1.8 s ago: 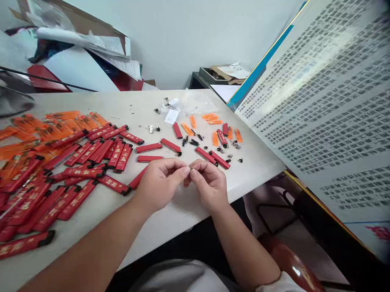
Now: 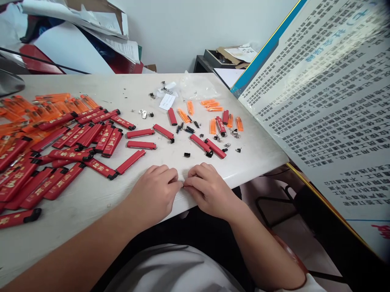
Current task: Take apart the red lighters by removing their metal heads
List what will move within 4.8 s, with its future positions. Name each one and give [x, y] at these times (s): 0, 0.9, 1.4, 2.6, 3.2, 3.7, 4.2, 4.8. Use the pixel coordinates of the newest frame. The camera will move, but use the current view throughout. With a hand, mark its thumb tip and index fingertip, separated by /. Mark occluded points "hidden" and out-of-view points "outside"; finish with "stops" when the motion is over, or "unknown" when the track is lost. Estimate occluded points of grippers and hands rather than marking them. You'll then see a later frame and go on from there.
red lighter with black head: [130, 162] [130, 162] [130, 162] [130, 162] [142, 155] [167, 168] [165, 169] [153, 157]
small metal lighter part with thin wire: [183, 184] [183, 185] hidden [172, 138] [181, 110] [177, 116] [175, 117] [176, 119]
left hand: [169, 186]/[173, 194] [168, 187]/[175, 192] [170, 187]/[176, 193] [150, 144]/[152, 145] [145, 155]/[146, 154] [176, 172]/[174, 170] [169, 170]/[170, 170] [148, 158]/[159, 158]
right hand: [188, 185]/[184, 187] [192, 184]/[186, 190] [197, 190]/[188, 195] [172, 138]/[174, 142] [181, 109]/[184, 114] [176, 114]/[180, 119] [174, 117]/[178, 121] [176, 119]/[178, 122]

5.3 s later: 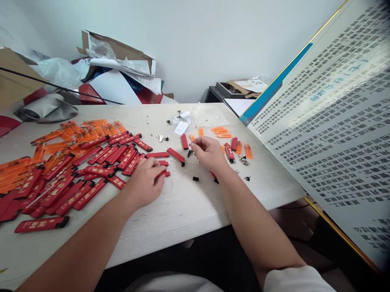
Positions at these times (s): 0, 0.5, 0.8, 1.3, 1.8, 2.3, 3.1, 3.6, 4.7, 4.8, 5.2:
red lighter with black head: [160, 163] [159, 163] [157, 163] [164, 176] [167, 180] [170, 179] [156, 168] [150, 166] [145, 166] stops
small metal lighter part with thin wire: [190, 144] [191, 144] [191, 144] [191, 149] [190, 146] [191, 150] [173, 163] [171, 165] [168, 169] stops
left hand: [163, 173]/[168, 171] [154, 164]/[161, 161] [154, 164]/[159, 161] [172, 177]/[172, 171] [169, 181]/[175, 173] [174, 180]/[178, 171] [172, 165]/[171, 171] [170, 164]/[169, 164] [169, 167]/[168, 165] [168, 167]/[167, 166] [168, 166]/[165, 161]
right hand: [192, 145]/[193, 148] [192, 145]/[192, 149] [192, 146]/[193, 148] [193, 148]/[194, 148] [195, 148]/[195, 144] [194, 152]/[196, 146] [174, 164]/[175, 162] [173, 166]/[173, 166] [173, 172]/[169, 173] [173, 171]/[169, 173] [175, 167]/[170, 172]

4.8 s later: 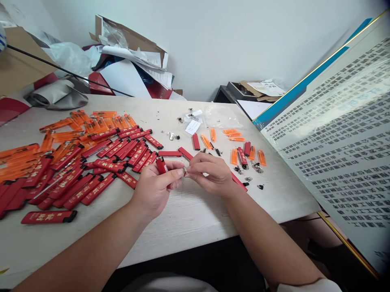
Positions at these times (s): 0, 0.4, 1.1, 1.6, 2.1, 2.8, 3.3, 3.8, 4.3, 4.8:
left hand: [186, 169]/[184, 167] [185, 168]/[181, 162] [182, 169]/[178, 164] [182, 168]/[178, 161] [182, 170]/[179, 164] [184, 169]/[180, 165] [187, 171]/[188, 166] [183, 169]/[185, 177] [186, 168]/[184, 172] [183, 167]/[182, 173]
right hand: [189, 173]/[186, 176] [191, 170]/[186, 174] [186, 171]/[183, 174] [187, 169]/[182, 174] [189, 170]/[185, 177] [188, 172]/[184, 171] [189, 170]/[192, 168] [187, 172]/[192, 170] [185, 171]/[190, 170] [181, 170]/[186, 171]

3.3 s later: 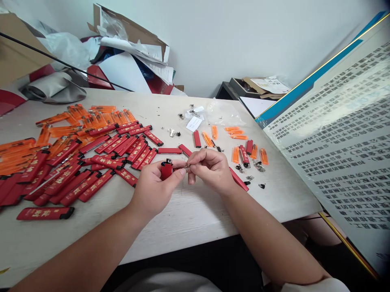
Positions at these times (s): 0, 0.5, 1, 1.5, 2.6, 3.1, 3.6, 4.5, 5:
red lighter with black head: [166, 170] [165, 170] [163, 164] [162, 163] [161, 164] [160, 162] [158, 168] stops
left hand: [187, 169]/[189, 164] [183, 167]/[185, 175] [186, 166]/[184, 170] [183, 165]/[182, 171] [182, 170]/[175, 177] [184, 166]/[178, 176] [184, 171]/[186, 167] [188, 173]/[187, 174] [187, 174]/[188, 174]
right hand: [189, 168]/[193, 166] [187, 170]/[193, 168] [185, 168]/[190, 167] [182, 168]/[186, 169] [185, 173]/[184, 179] [184, 169]/[186, 173] [197, 167]/[187, 167] stops

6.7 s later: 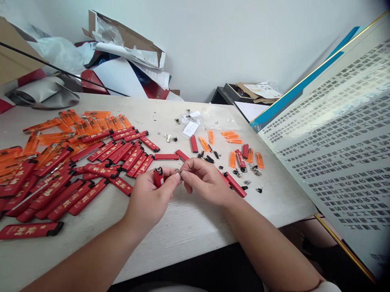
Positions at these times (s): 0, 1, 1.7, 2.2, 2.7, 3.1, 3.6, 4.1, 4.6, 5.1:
red lighter with black head: [158, 178] [164, 180] [167, 182] [170, 185] [170, 184] [170, 184] [167, 177] [162, 174] [162, 179] [166, 182]
small metal lighter part with thin wire: [179, 172] [181, 176] [183, 179] [183, 184] [182, 184] [180, 183] [180, 177] [181, 174] stops
left hand: [179, 173]/[179, 181] [182, 178]/[179, 185] [184, 181]/[178, 189] [182, 187]/[171, 194] [181, 188]/[171, 193] [179, 189]/[169, 193] [180, 183]/[170, 187] [182, 176]/[175, 183] [182, 175]/[185, 179] [184, 178]/[186, 173]
right hand: [181, 173]/[184, 177] [188, 179]/[190, 188] [190, 183]/[200, 192] [191, 188]/[202, 196] [189, 189]/[196, 199] [187, 191]/[193, 201] [185, 185]/[191, 195] [186, 177]/[191, 188] [186, 172]/[192, 179] [187, 169]/[191, 177]

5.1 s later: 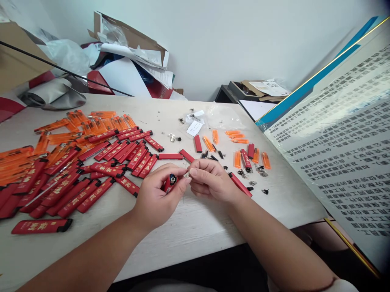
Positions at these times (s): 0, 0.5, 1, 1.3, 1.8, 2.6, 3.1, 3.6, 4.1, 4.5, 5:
red lighter with black head: [170, 182] [169, 184] [170, 186] [172, 187] [174, 191] [173, 190] [170, 188] [163, 176] [168, 182] [171, 188] [179, 204]
small metal lighter part with thin wire: [188, 174] [187, 175] [187, 175] [187, 175] [187, 179] [187, 181] [191, 177] [190, 177] [189, 178] [189, 179] [195, 191]
left hand: [188, 179]/[190, 173] [187, 179]/[190, 175] [186, 181]/[190, 175] [185, 180]/[191, 173] [177, 185]/[191, 181] [179, 185]/[191, 187] [186, 183]/[194, 177] [185, 175]/[186, 181] [185, 176]/[187, 184] [183, 181]/[189, 181] [179, 190]/[193, 181]
right hand: [191, 169]/[195, 178] [192, 171]/[194, 180] [192, 176]/[193, 182] [191, 179]/[193, 185] [192, 182]/[189, 187] [191, 184]/[190, 190] [195, 180]/[190, 183] [196, 177]/[191, 180] [193, 179]/[191, 183] [194, 181]/[194, 183] [199, 196]/[201, 198]

